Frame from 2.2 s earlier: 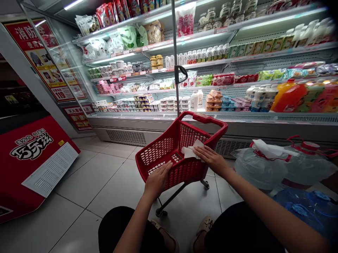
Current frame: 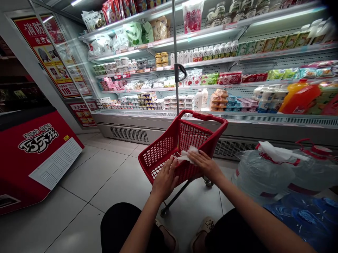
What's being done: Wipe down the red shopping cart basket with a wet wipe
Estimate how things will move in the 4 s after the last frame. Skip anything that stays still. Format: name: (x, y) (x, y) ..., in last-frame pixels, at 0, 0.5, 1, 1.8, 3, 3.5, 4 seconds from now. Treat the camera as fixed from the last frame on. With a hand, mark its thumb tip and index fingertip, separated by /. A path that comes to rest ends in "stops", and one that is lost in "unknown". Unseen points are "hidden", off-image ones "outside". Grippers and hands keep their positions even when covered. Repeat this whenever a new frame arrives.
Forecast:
red shopping cart: (181, 150) (181, 151) (180, 149) (180, 148) (175, 147) (175, 148) (173, 147)
white wet wipe: (188, 155) (197, 144) (178, 170) (181, 173) stops
left hand: (176, 175)/(175, 159) (168, 176)/(169, 162) (173, 177)/(174, 161) (171, 177)/(174, 161) (170, 183)/(174, 166) (172, 184)/(175, 168) (173, 187)/(176, 168)
right hand: (199, 163)/(187, 155) (202, 152)/(193, 142) (185, 179)/(171, 172) (193, 188)/(179, 176) (194, 183)/(183, 171) (193, 183)/(182, 171) (189, 184)/(178, 172)

